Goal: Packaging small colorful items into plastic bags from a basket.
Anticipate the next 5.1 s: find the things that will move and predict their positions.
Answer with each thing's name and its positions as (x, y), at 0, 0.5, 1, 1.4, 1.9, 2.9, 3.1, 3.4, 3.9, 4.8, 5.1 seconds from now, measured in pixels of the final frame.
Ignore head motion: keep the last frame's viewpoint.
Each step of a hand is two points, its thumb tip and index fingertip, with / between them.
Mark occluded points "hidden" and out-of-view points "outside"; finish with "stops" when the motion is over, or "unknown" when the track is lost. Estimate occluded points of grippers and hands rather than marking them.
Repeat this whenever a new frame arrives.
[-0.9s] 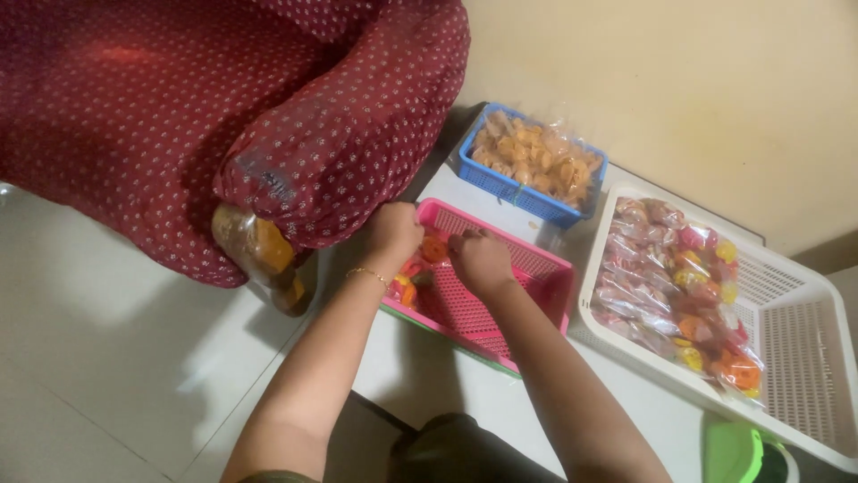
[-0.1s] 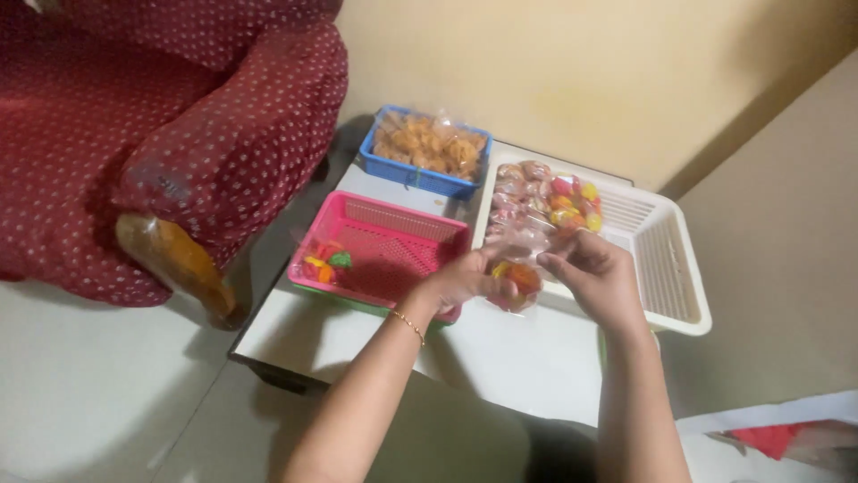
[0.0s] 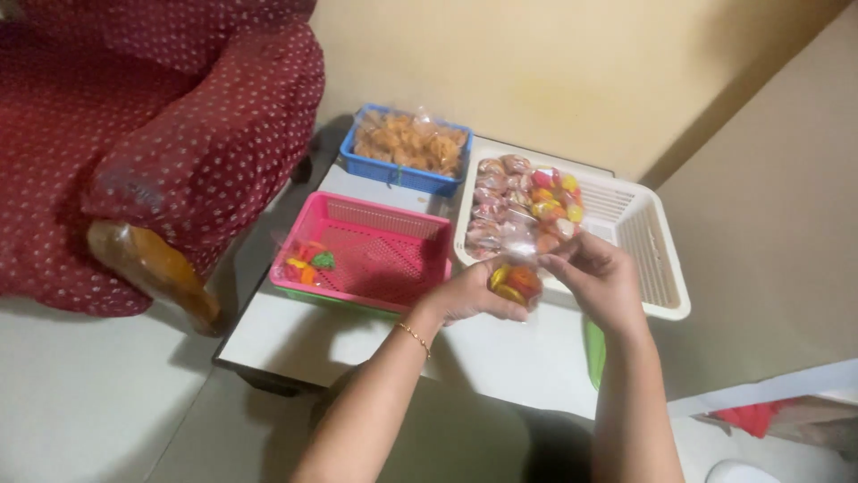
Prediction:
clear plastic bag of colorful items: (516, 280) (535, 323) (523, 316) (513, 303) (510, 305) (525, 315) (526, 318) (529, 326) (529, 324) (514, 302) (512, 303)
left hand: (524, 321)/(531, 270) (543, 335)/(549, 296) (520, 275)/(534, 292) (509, 262)/(529, 267) (507, 262)/(528, 282) (529, 290)/(536, 291) (533, 294)/(536, 293) (534, 298)/(539, 291) (533, 305)/(534, 297) (513, 274)/(511, 276) (511, 273)/(509, 277)
right hand: (542, 264)/(554, 263) (585, 299)/(577, 305) (572, 306)/(560, 306) (531, 291)/(531, 275) (523, 294)/(529, 277) (545, 301)/(551, 280) (553, 305)/(551, 295) (561, 300)/(556, 291) (559, 300)/(553, 302) (534, 280)/(531, 279) (525, 278)/(525, 268)

